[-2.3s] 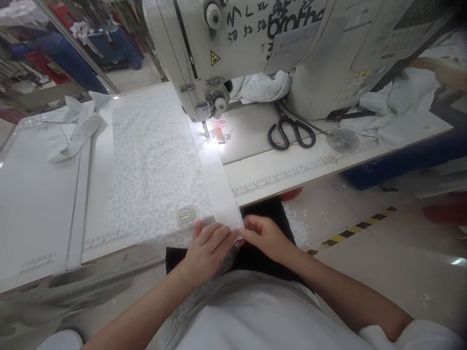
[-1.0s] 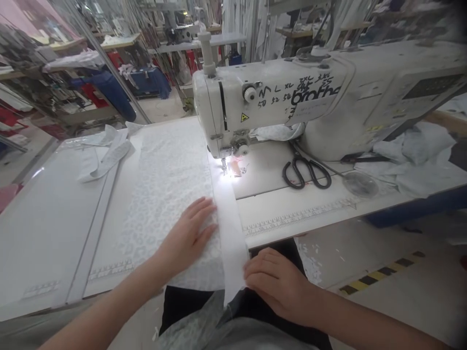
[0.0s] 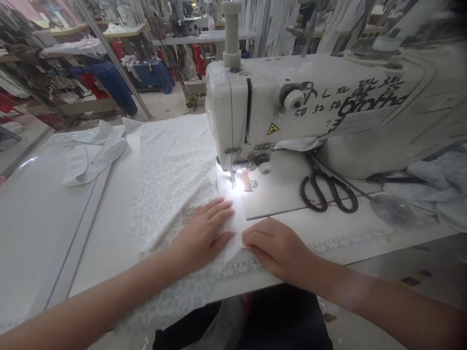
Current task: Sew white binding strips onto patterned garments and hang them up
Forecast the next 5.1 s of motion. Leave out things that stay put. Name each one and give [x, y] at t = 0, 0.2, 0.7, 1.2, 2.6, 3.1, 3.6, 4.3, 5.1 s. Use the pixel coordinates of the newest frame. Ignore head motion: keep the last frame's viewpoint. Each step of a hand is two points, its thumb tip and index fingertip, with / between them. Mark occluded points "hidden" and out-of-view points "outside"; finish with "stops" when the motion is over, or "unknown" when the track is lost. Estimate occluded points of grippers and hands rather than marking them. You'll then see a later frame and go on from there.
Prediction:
leopard-print fabric panel with label: [175, 194] [175, 183] [181, 170] [178, 168] [175, 163] [140, 188] [114, 214] [109, 188] [125, 192]
white binding strip: [233, 214] [231, 204] [225, 179] [224, 177] [221, 172] [155, 209] [101, 276] [98, 232] [118, 224]
left hand: [233, 234]/[238, 216] [231, 219]/[235, 202] [228, 204]/[238, 198] [225, 210]/[239, 200] [218, 195]/[224, 192] [167, 206]/[165, 189] unknown
right hand: [251, 242]/[246, 250] [246, 223]/[243, 232] [237, 199]/[234, 205] [240, 205]/[239, 205] [248, 191]/[246, 194] [218, 213]/[207, 201] [150, 319]/[158, 252] [241, 216]/[234, 195] [240, 214]/[236, 192]

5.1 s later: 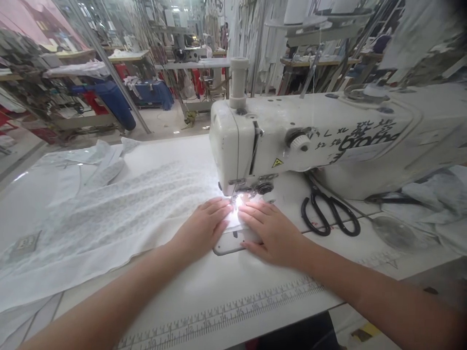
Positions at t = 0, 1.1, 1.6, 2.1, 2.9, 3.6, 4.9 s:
leopard-print fabric panel with label: [120, 222] [107, 218] [120, 206] [45, 278] outside outside hidden
white binding strip: [109, 261] [87, 261] [183, 221] outside hidden outside hidden
black scissors: [326, 205] [326, 205] [331, 209] [307, 289] outside outside [356, 234]
left hand: [226, 221]/[234, 211] [224, 212]/[233, 207] [230, 202]/[236, 191] [213, 244]/[213, 244] outside outside/[228, 342] unknown
right hand: [243, 242]/[238, 216] [291, 218]/[287, 214] [328, 217]/[335, 214] [300, 315]/[298, 273] outside outside unknown

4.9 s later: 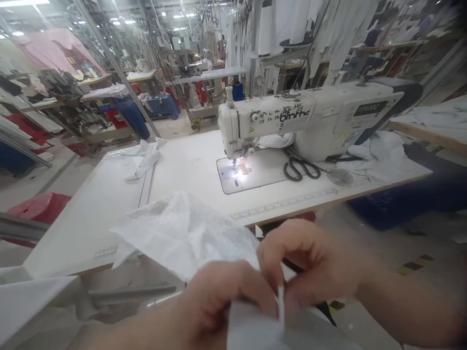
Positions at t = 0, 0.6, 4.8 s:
leopard-print fabric panel with label: [191, 243] [216, 298] hidden
left hand: [268, 313]/[275, 303] [219, 256]/[221, 250] unknown
right hand: [269, 295]/[272, 276] [226, 260]/[225, 267] unknown

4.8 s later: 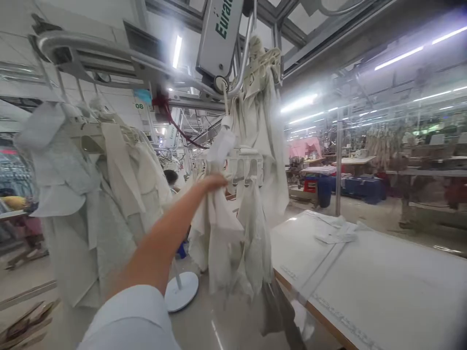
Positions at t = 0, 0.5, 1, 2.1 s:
leopard-print fabric panel: hidden [418, 336] outside [356, 313]

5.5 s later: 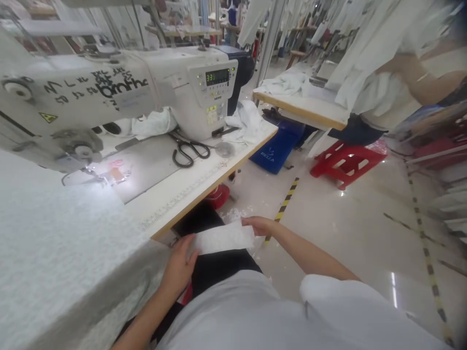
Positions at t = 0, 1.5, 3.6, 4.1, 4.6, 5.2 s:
leopard-print fabric panel: [55, 243] [55, 243] [20, 279] [19, 278] [11, 268] [2, 254]
white binding strip: [223, 238] [213, 226] [124, 245] [123, 244] [122, 242] [131, 239]
left hand: [196, 249]/[196, 237] [190, 268]/[197, 253] [92, 201]/[96, 207] [90, 202]/[99, 204] [100, 212]/[108, 200] [94, 204]/[105, 198]
right hand: [237, 220]/[236, 228] [235, 200]/[241, 208] unknown

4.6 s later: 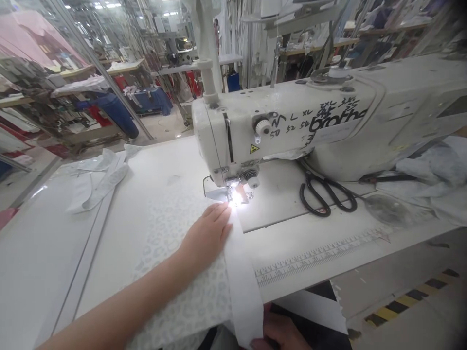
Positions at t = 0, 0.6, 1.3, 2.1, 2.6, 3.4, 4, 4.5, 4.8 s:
leopard-print fabric panel: [182, 267] [181, 249] [176, 258] [170, 249] [170, 241] [164, 251] [166, 239] [173, 253] [177, 252]
white binding strip: [242, 272] [241, 264] [242, 263] [243, 265] [242, 267] [233, 248] [234, 236] [244, 266] [248, 274]
left hand: [230, 225]/[235, 212] [228, 214]/[234, 208] [229, 222]/[231, 208] [231, 248]/[233, 231] [232, 259]/[237, 240] [223, 224]/[226, 206] [230, 328]/[253, 289] outside outside

